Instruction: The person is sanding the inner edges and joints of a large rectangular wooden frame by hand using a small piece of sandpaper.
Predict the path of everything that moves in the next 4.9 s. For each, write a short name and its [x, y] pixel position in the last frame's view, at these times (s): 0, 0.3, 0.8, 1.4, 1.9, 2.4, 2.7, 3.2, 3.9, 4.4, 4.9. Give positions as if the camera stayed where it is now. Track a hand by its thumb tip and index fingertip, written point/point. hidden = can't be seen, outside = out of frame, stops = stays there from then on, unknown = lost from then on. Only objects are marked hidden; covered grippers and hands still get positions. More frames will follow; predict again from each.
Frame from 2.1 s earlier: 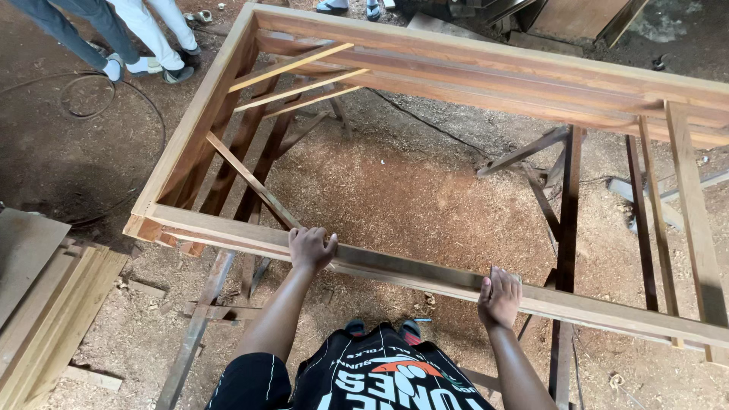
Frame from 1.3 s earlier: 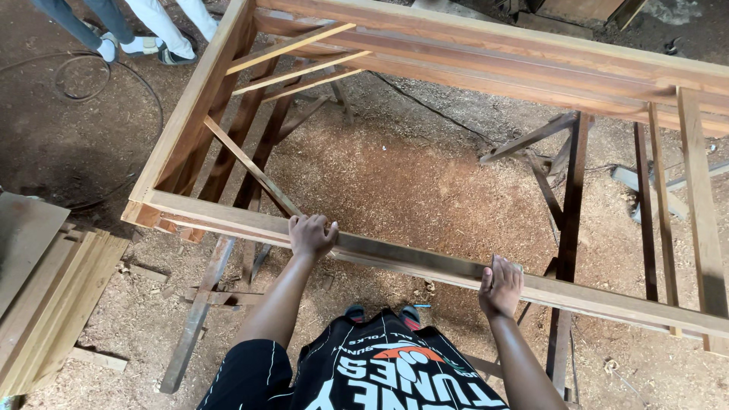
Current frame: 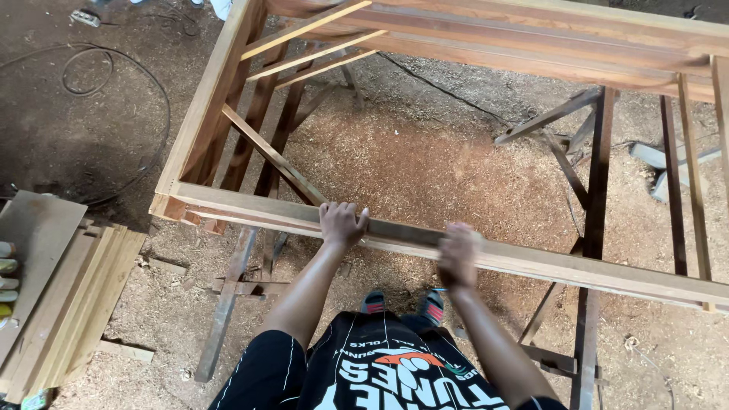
small piece of pale green sandpaper: [465, 236] [439, 237] [449, 236] [490, 243] [440, 240] [413, 220] [468, 217] [470, 226] [461, 231] [419, 244] [367, 226]
left hand: [367, 210]/[353, 218] [366, 211]/[353, 216] [366, 212]/[353, 221] [365, 209]/[355, 218] [369, 206]/[355, 215] [371, 199]/[359, 202] [372, 196]/[359, 199] [371, 198]/[359, 199] [363, 208]/[356, 218] [289, 197]/[274, 186] [264, 197]/[255, 201]
right hand: [454, 244]/[449, 235] [430, 252]/[426, 245] [437, 234]/[431, 228] [478, 256]/[476, 236] [435, 258]/[424, 241] [401, 237]/[395, 216] [460, 229]/[454, 210] [463, 244]/[453, 223] [446, 236]/[446, 230] [419, 253]/[420, 242] [349, 236]/[351, 224]

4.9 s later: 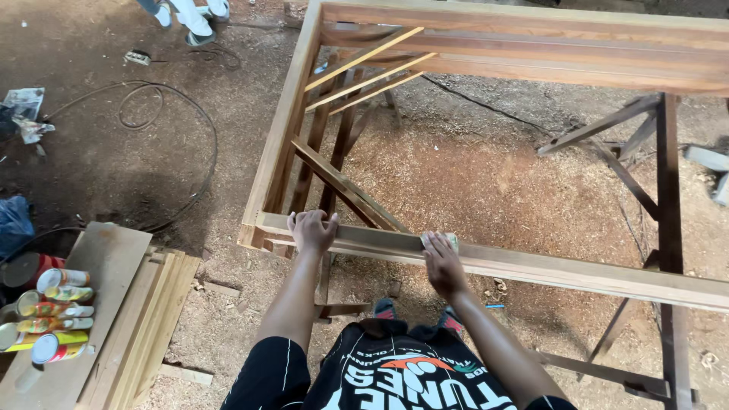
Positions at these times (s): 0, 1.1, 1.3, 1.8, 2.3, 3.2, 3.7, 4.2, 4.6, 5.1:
small piece of pale green sandpaper: [443, 241] [459, 237] [423, 237] [440, 234] [444, 235] [384, 236] [379, 223] [411, 230] [366, 249] [375, 232]
right hand: [426, 251]/[426, 240] [443, 233]/[440, 245] [406, 250]/[407, 234] [424, 239]/[425, 230] [430, 244]/[428, 231] [372, 250]/[370, 233] [363, 236]/[364, 220] [393, 238]/[391, 224] [361, 264]/[354, 250] [359, 244]/[359, 231]

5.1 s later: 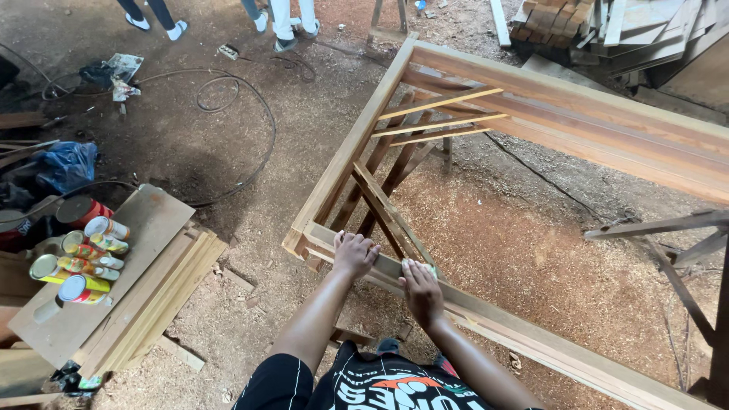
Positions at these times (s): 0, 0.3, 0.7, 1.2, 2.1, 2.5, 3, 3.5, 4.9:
small piece of pale green sandpaper: [421, 271] [471, 298] [426, 284] [499, 300] [532, 337] [619, 353] [700, 384] [644, 374] [713, 396]
left hand: [380, 246]/[373, 248] [380, 246]/[374, 247] [380, 245]/[373, 247] [380, 245]/[372, 250] [507, 313]/[500, 296] [534, 306]/[523, 290] [536, 306]/[523, 287] [530, 304]/[518, 285] [532, 304]/[516, 296]
right hand: [403, 278]/[406, 265] [459, 309]/[454, 295] [418, 294]/[417, 280] [482, 301]/[482, 297] [519, 351]/[519, 333] [603, 347]/[594, 341] [683, 373]/[676, 361] [646, 391]/[639, 369] [691, 403]/[686, 378]

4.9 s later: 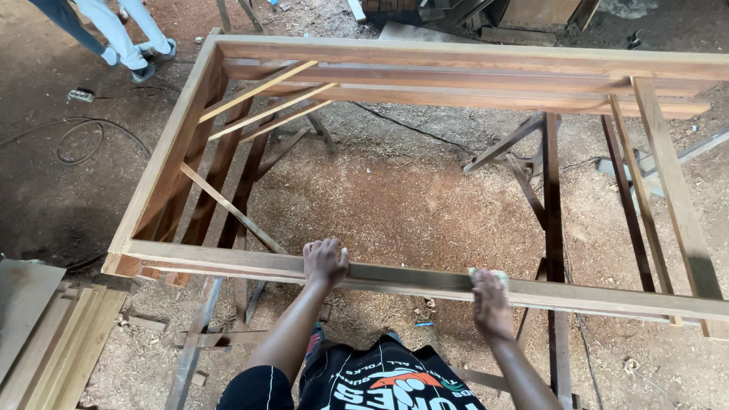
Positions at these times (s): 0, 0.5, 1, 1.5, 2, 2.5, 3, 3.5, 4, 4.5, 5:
small piece of pale green sandpaper: [490, 278] [435, 281] [443, 271] [485, 275] [487, 282] [426, 277] [433, 269] [498, 278] [515, 277] [470, 278] [450, 274]
left hand: [345, 250]/[337, 248] [345, 251]/[338, 247] [343, 251]/[336, 253] [346, 254]/[339, 257] [345, 253]/[340, 254] [345, 252]/[338, 256] [345, 251]/[337, 259] [344, 252]/[338, 253] [343, 251]/[335, 258] [410, 254]/[401, 248] [410, 256]/[398, 259]
right hand: [475, 289]/[474, 271] [429, 297]/[422, 281] [427, 275]/[429, 262] [466, 270]/[472, 262] [476, 287]/[474, 282] [426, 299]/[415, 275] [425, 274]/[428, 266] [483, 279]/[481, 276] [501, 283]/[498, 276] [466, 293]/[461, 277] [441, 287]/[440, 272]

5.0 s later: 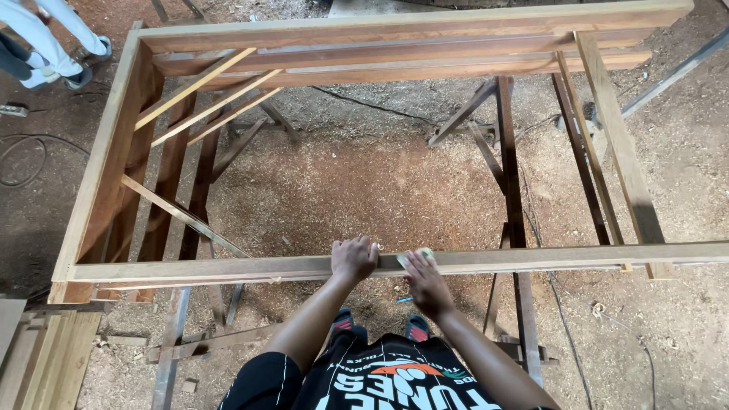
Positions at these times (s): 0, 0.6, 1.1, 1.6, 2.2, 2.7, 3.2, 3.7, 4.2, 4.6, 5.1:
small piece of pale green sandpaper: [417, 257] [434, 258] [470, 245] [490, 243] [510, 243] [533, 246] [512, 249] [497, 255] [511, 246] [581, 247] [545, 247]
right hand: [410, 272]/[407, 256] [426, 269]/[426, 260] [457, 248]/[454, 251] [481, 245]/[479, 239] [492, 242]/[492, 233] [515, 244]/[515, 239] [503, 266]/[498, 248] [495, 269]/[484, 253] [494, 254]/[495, 243] [559, 242]/[565, 234] [537, 253]/[530, 244]

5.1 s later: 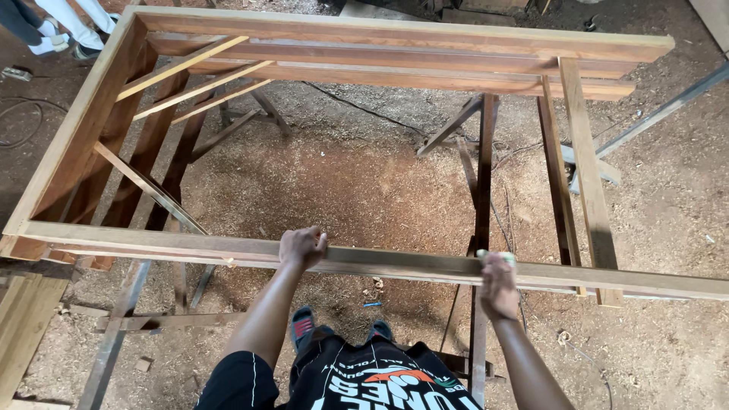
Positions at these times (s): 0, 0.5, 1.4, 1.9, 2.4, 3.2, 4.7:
small piece of pale green sandpaper: [497, 260] [425, 262] [429, 264] [395, 260] [334, 262] [357, 259] [250, 249]
left hand: [327, 235]/[317, 241] [326, 235]/[318, 242] [189, 228]/[190, 234] [189, 231]/[188, 237] [189, 231]/[187, 238] [184, 231]/[185, 239] [109, 224]/[109, 222]
right hand: [488, 264]/[484, 255] [420, 269]/[416, 259] [410, 254]/[419, 247] [383, 268]/[390, 256] [333, 274]/[335, 259] [341, 264]/[348, 255] [232, 254]/[248, 244]

